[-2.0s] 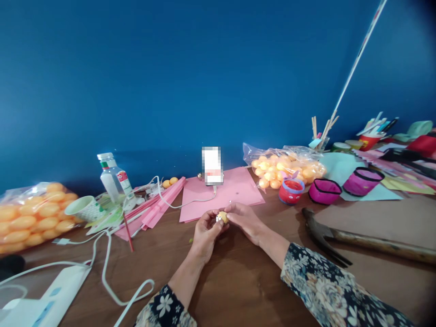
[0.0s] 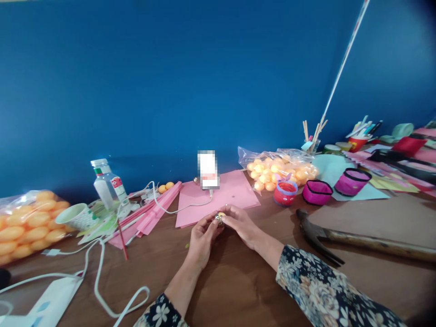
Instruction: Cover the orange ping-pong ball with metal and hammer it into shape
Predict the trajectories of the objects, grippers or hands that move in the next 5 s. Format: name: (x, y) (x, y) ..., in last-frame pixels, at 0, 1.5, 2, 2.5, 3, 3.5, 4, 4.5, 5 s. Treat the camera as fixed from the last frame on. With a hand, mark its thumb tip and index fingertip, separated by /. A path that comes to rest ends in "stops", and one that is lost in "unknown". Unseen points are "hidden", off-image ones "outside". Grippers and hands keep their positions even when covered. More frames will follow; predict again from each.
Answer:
right hand: (221, 218)/(220, 212) (219, 223)/(217, 213) (220, 218)/(219, 212) (218, 222)/(217, 213) (217, 224)/(217, 214) (217, 224)/(217, 215) (216, 227)/(216, 212) (218, 224)/(218, 212) (219, 224)/(218, 209)

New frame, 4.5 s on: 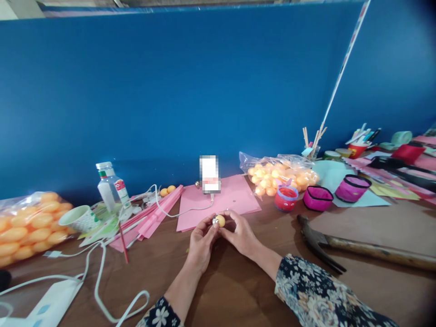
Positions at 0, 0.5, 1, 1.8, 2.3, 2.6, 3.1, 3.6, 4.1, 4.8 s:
left hand: (217, 225)/(215, 215) (215, 224)/(215, 213) (220, 228)/(215, 213) (219, 226)/(215, 212) (217, 225)/(216, 213) (214, 222)/(215, 211) (212, 223)/(213, 216) (207, 221)/(213, 222) (209, 223)/(213, 220) (215, 225)/(213, 214)
right hand: (219, 228)/(220, 216) (220, 229)/(220, 213) (220, 229)/(219, 215) (224, 229)/(219, 217) (220, 229)/(219, 216) (219, 226)/(220, 215) (222, 224)/(222, 215) (237, 219)/(233, 215) (232, 207)/(230, 208) (227, 215)/(225, 217)

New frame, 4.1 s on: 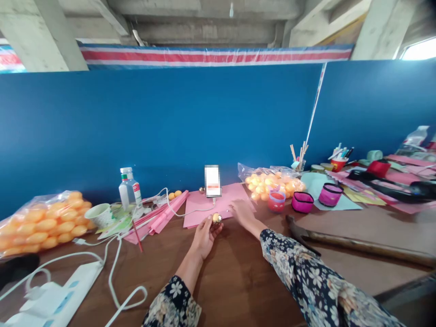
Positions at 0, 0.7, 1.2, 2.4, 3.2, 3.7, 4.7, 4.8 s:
right hand: (231, 207)/(230, 209) (227, 213)/(225, 215) (226, 214)/(225, 218) (224, 215)/(223, 220) stops

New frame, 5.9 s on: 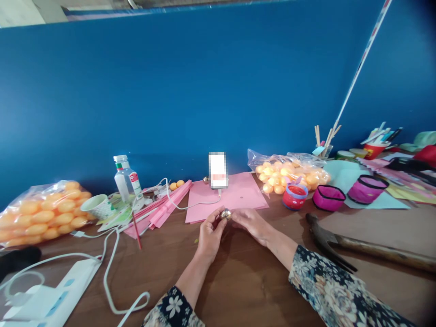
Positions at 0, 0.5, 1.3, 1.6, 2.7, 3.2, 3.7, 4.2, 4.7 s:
orange ping-pong ball with metal covering: (226, 215) (227, 216) (226, 214) (227, 216) (219, 221) (216, 220) (220, 218) (220, 220) (223, 222)
claw hammer with wooden handle: (363, 246) (363, 246) (363, 246) (363, 246) (363, 246) (355, 249) (316, 270) (271, 268) (277, 268)
left hand: (227, 219)/(223, 207) (228, 220)/(224, 207) (225, 217)/(223, 207) (226, 218)/(224, 210) (217, 213)/(223, 212) (211, 214)/(218, 211) (213, 214)/(224, 219) (213, 215)/(224, 223) (216, 217)/(226, 222)
right hand: (233, 215)/(227, 217) (233, 215)/(228, 217) (231, 215)/(230, 211) (229, 217)/(231, 212) (369, 254)/(339, 229) (363, 254)/(341, 239) (306, 270)/(298, 256) (252, 253)/(253, 256) (256, 246)/(257, 256)

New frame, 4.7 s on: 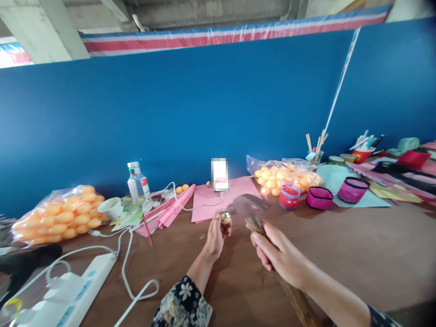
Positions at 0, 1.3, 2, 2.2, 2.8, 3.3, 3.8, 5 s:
orange ping-pong ball with metal covering: (225, 218) (230, 220) (231, 216) (231, 216) (234, 219) (232, 214) stops
claw hammer with wooden handle: (270, 251) (274, 251) (279, 252) (276, 250) (275, 250) (281, 250) (272, 251) (274, 250)
left hand: (220, 214)/(228, 219) (239, 226)/(231, 213) (234, 221)/(232, 214) (232, 219)/(235, 217) (230, 219)/(231, 207) (225, 216)/(228, 216) (227, 217)/(230, 214) (228, 218)/(229, 209)
right hand: (254, 234)/(255, 242) (258, 238)/(264, 248) (261, 233)/(264, 243) (261, 234)/(263, 244) (262, 233)/(262, 240) (265, 227)/(262, 232) (256, 237)/(259, 246) (260, 235)/(260, 244)

